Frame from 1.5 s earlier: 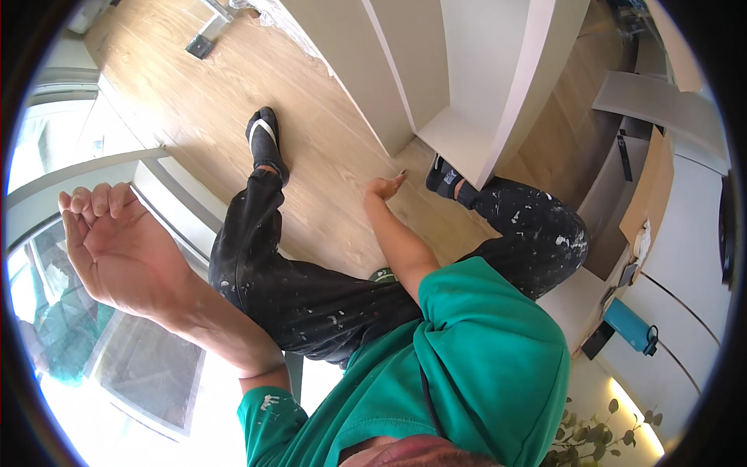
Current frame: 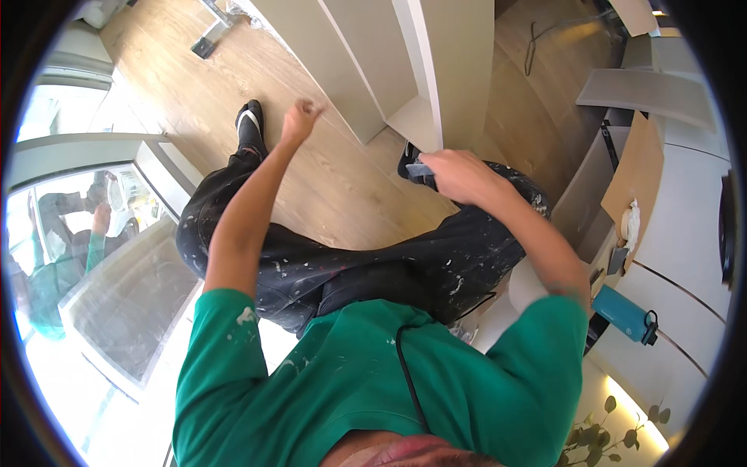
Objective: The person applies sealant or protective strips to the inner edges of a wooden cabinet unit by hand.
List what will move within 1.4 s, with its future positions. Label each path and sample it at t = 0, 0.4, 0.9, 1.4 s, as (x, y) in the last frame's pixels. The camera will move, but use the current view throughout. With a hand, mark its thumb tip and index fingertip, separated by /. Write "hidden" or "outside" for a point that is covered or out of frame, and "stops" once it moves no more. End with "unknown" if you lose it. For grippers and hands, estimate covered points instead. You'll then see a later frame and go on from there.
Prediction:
grey sheet of protective pads: (419, 170) (542, 230) stops
small grey protective strip: (319, 109) (360, 152) (351, 140) (354, 150)
left hand: (325, 108)/(308, 104) (364, 154)/(351, 144) (357, 140)/(349, 146) (365, 153)/(354, 149)
right hand: (443, 174)/(430, 166) (538, 232)/(542, 207) stops

